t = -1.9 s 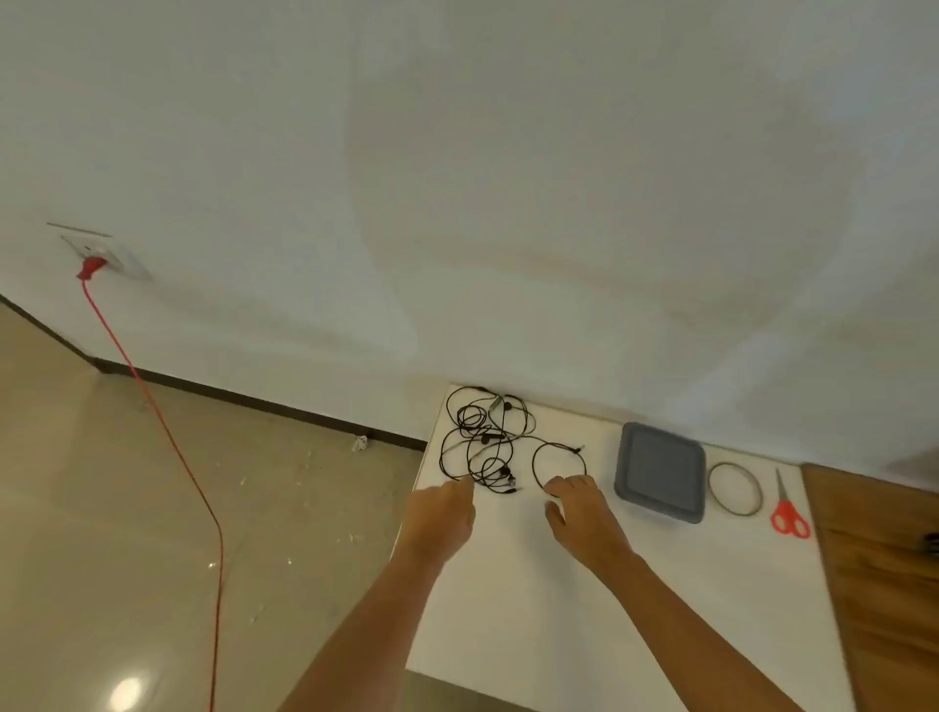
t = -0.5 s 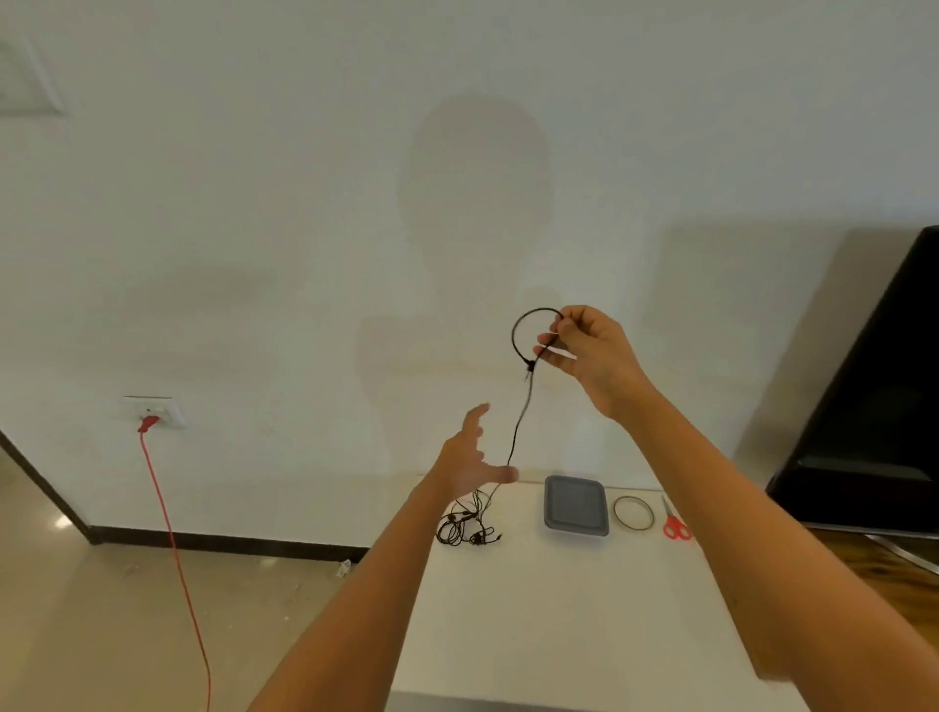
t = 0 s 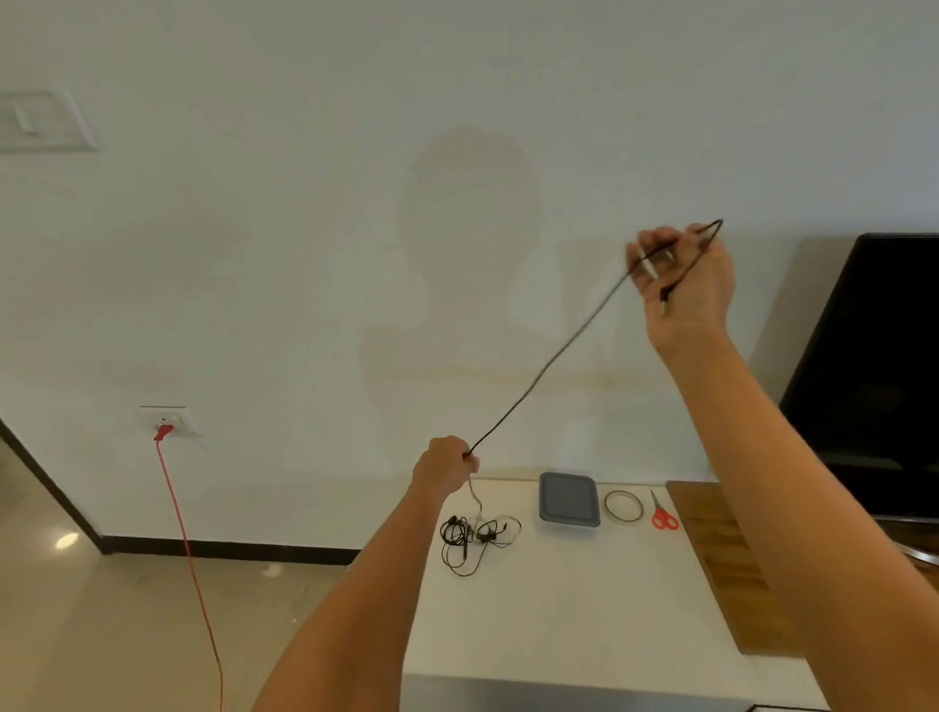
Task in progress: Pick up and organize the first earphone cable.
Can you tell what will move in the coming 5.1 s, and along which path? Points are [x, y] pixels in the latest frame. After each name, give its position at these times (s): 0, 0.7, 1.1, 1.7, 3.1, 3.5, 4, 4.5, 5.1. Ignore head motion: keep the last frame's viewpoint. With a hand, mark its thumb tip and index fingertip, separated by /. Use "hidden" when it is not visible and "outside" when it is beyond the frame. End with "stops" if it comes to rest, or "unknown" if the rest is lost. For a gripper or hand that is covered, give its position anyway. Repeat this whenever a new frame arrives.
black earphones with silver splitter: [531, 389] [495, 423] [522, 336] [485, 364] [571, 403] [540, 515] [552, 561] [547, 507] [513, 451]
tangled black earphones: [456, 534] [456, 534] [549, 600] [608, 633] stops
left hand: [463, 459]/[474, 473] [436, 327]/[454, 337] [394, 326]/[410, 330] [473, 387]/[458, 373] [463, 441]/[429, 462] [480, 392]/[470, 446] [405, 326]/[431, 326] [531, 436]/[534, 428] [422, 367]/[439, 363]
right hand: [675, 252]/[682, 248] [523, 461]/[526, 471] [554, 349]/[548, 354] [510, 309]/[500, 305] [621, 403]/[628, 415] [541, 466]/[529, 436] [545, 481]/[538, 500] [508, 423]/[499, 449] [555, 479]/[543, 491]

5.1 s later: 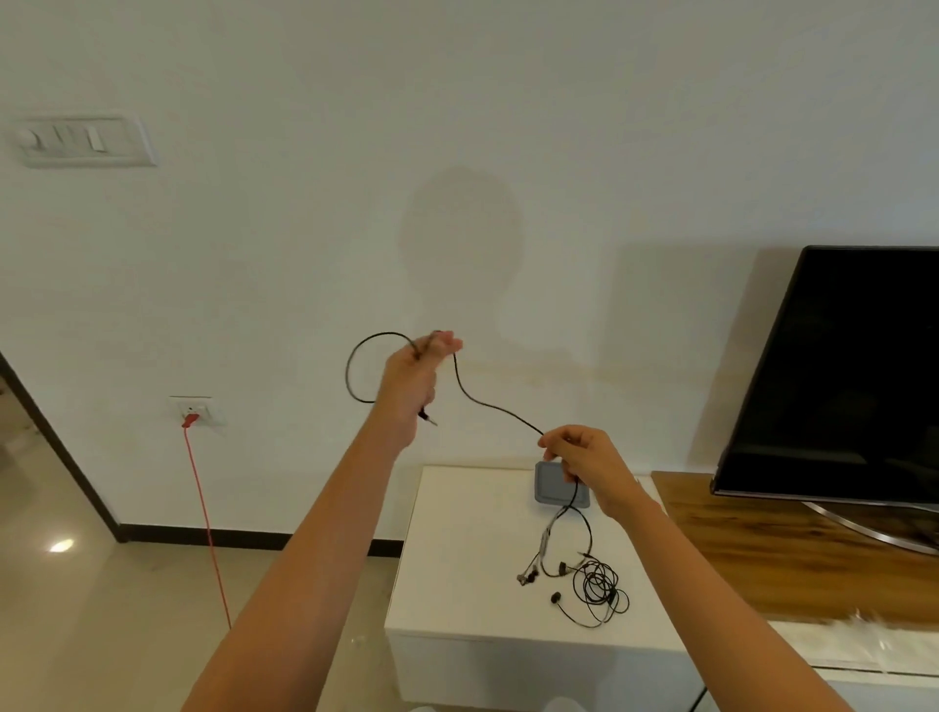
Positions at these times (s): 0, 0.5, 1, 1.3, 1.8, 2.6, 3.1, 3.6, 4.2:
black earphones with silver splitter: [514, 415] [491, 409] [449, 392] [487, 417] [465, 418] [452, 417] [465, 433] [472, 431] [474, 430]
left hand: [443, 341]/[456, 339] [486, 370]/[481, 411] [379, 317]/[406, 324] [503, 404]/[518, 392] [460, 395]/[473, 423] [435, 413]/[446, 425] [467, 415]/[452, 451] [506, 435]/[472, 441] [500, 436]/[473, 439]
right hand: [548, 437]/[537, 446] [519, 418]/[513, 428] [529, 487]/[526, 500] [518, 445]/[508, 461] [517, 450]/[511, 455] [546, 433]/[547, 442] [545, 419]/[542, 417] [520, 428]/[512, 430] [528, 438]/[520, 439]

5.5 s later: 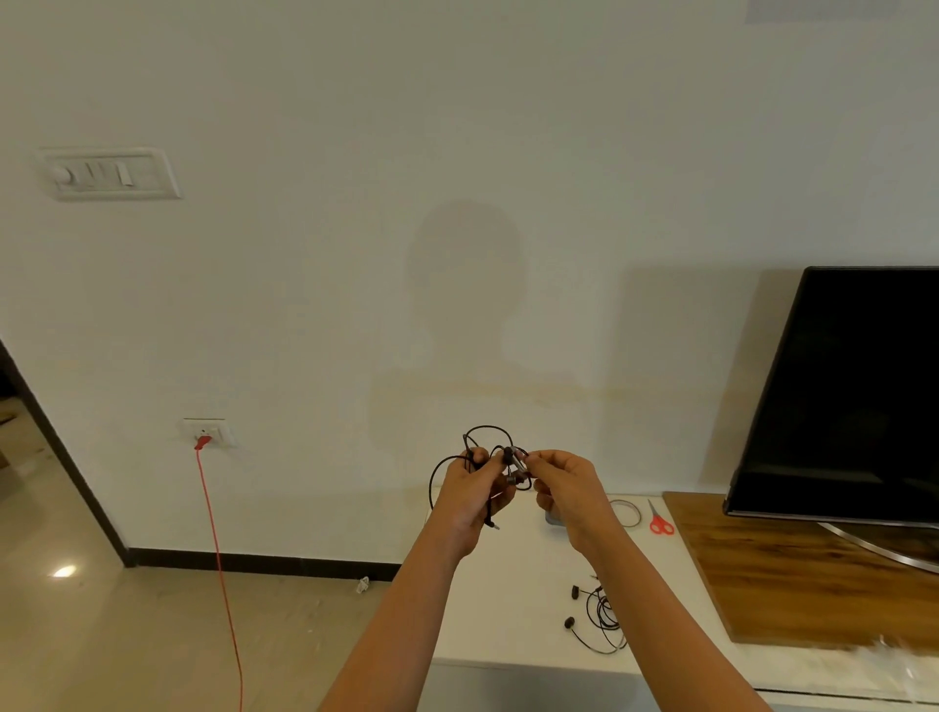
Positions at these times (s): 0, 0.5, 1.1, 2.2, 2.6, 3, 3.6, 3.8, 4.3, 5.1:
black earphones with silver splitter: [489, 455] [458, 449] [436, 486] [409, 474] [364, 433] [455, 461] [453, 465] [451, 466] [452, 465] [488, 466]
left hand: [506, 451]/[492, 461] [449, 451]/[458, 454] [402, 442]/[427, 451] [381, 391]/[379, 360] [375, 383]/[392, 364] [485, 452]/[494, 458] [482, 462]/[488, 479] [482, 460]/[487, 475] [465, 454]/[481, 463] [465, 409]/[492, 440]
right hand: [527, 460]/[521, 465] [580, 449]/[577, 459] [595, 482]/[591, 478] [566, 485]/[558, 485] [561, 497]/[558, 508] [537, 468]/[524, 478] [525, 478]/[506, 507] [534, 462]/[514, 495] [559, 502]/[554, 499] [535, 459]/[525, 465]

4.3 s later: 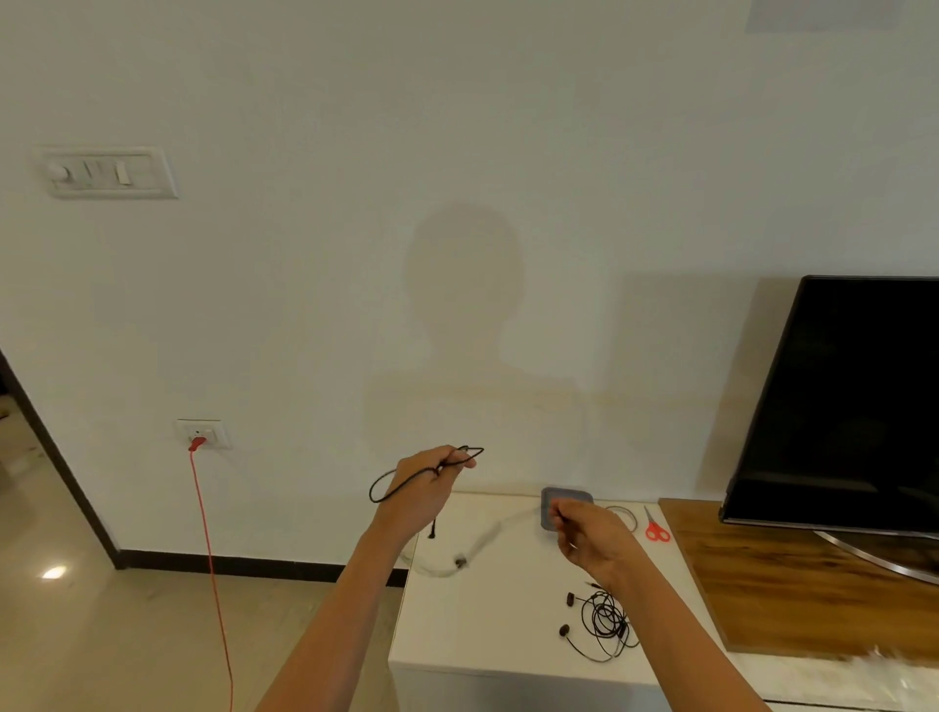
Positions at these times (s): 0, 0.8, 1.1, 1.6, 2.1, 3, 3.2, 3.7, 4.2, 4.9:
black earphones with silver splitter: [448, 470] [484, 472] [471, 447] [495, 496] [546, 534] [478, 474] [474, 495] [482, 471] [460, 473] [477, 460]
left hand: [461, 459]/[478, 469] [462, 414]/[488, 446] [410, 418]/[419, 418] [468, 440]/[489, 440] [445, 442]/[452, 460] [437, 400]/[463, 398] [441, 410]/[467, 410] [476, 461]/[502, 480] [452, 422]/[471, 428] [471, 430]/[485, 450]
right hand: [555, 508]/[550, 505] [531, 465]/[521, 471] [542, 486]/[531, 492] [484, 483]/[465, 440] [526, 493]/[529, 459] [486, 474]/[478, 503] [479, 509]/[472, 535] [494, 405]/[497, 421] [475, 503]/[464, 533] [497, 454]/[490, 470]

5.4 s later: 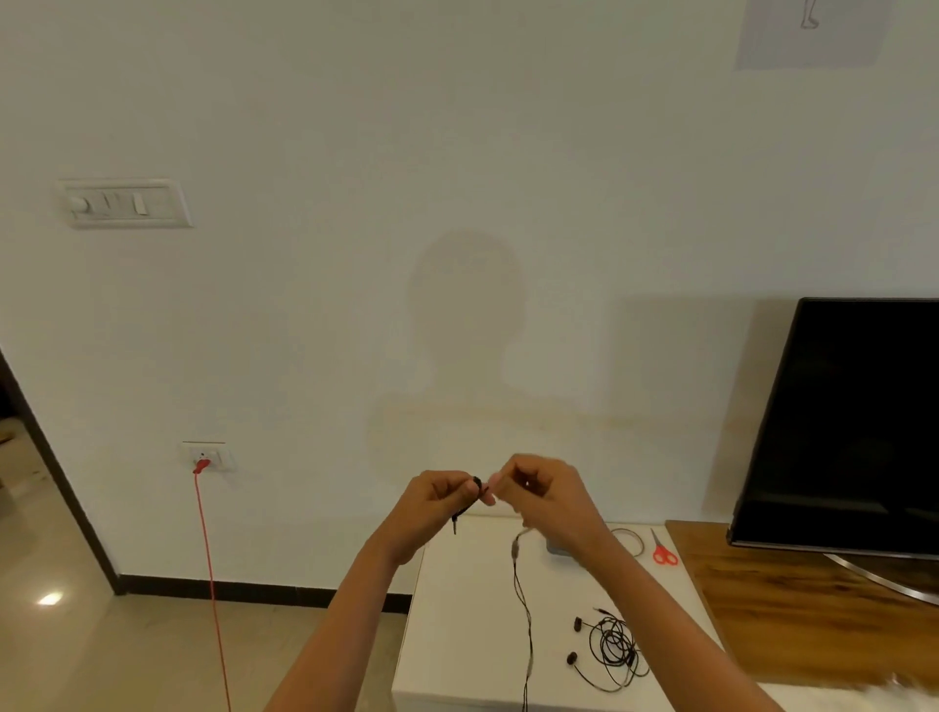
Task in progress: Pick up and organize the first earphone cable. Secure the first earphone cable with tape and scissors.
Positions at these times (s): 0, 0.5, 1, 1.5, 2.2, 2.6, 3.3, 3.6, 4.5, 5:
black earphones with silver splitter: [477, 492] [483, 483] [486, 501] [462, 468] [496, 493] [477, 496] [497, 526] [501, 534] [515, 568] [530, 538]
left hand: [479, 482]/[492, 506] [465, 445]/[480, 460] [492, 472]/[504, 504] [460, 443]/[480, 458] [489, 460]/[498, 487] [474, 461]/[491, 480] [500, 491]/[524, 511] [502, 505]/[528, 520] [514, 536]/[523, 558] [519, 527]/[533, 536]
right hand: [491, 476]/[497, 498] [500, 492]/[494, 525] [504, 462]/[497, 478] [492, 526]/[487, 551] [512, 486]/[501, 498] [499, 529]/[493, 548] [504, 511]/[499, 506] [507, 518]/[504, 512] [526, 534]/[520, 531] [578, 559]/[572, 549]

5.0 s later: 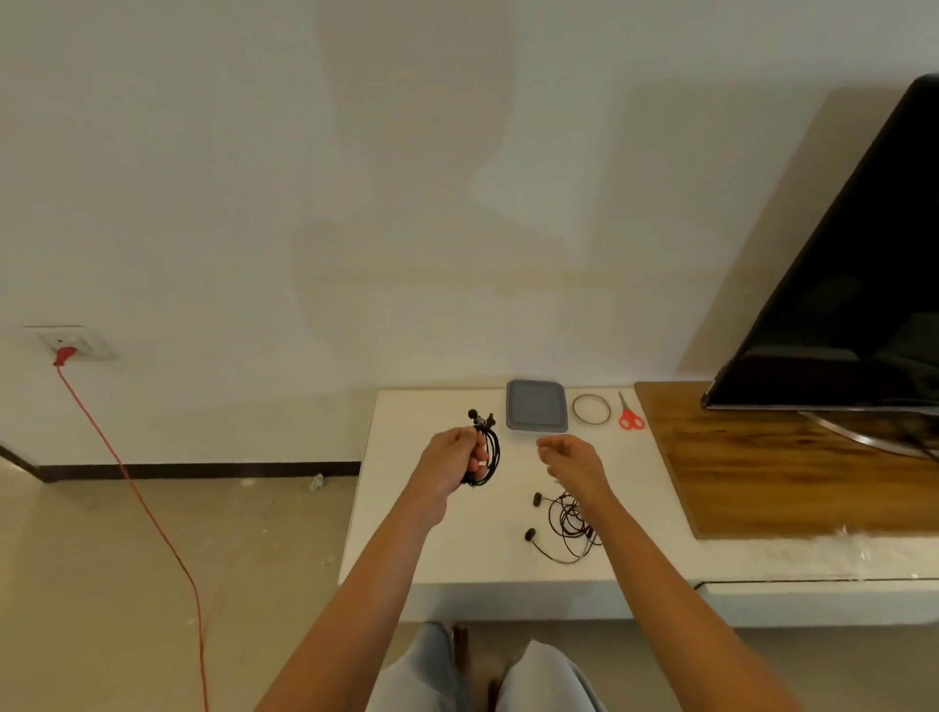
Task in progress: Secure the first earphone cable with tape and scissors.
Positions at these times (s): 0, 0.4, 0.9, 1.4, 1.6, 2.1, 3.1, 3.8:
black earphones with silver splitter: [484, 448] [485, 442] [479, 452] [456, 426] [429, 434] [396, 452] [448, 409] [447, 433]
roll of tape: [591, 410] [591, 410] [588, 427] [490, 431] [464, 435] [458, 463] [529, 502] [492, 501]
left hand: [470, 434]/[487, 447] [477, 437]/[491, 443] [469, 444]/[483, 452] [475, 393]/[481, 424] [455, 396]/[451, 416] [399, 396]/[417, 427] [444, 434]/[482, 410] [468, 461]/[495, 455]
right hand: [543, 454]/[536, 442] [586, 428]/[592, 410] [581, 437]/[583, 441] [501, 430]/[482, 416] [466, 451]/[445, 423] [482, 462]/[468, 432] [525, 452]/[516, 467] [465, 451]/[444, 459]

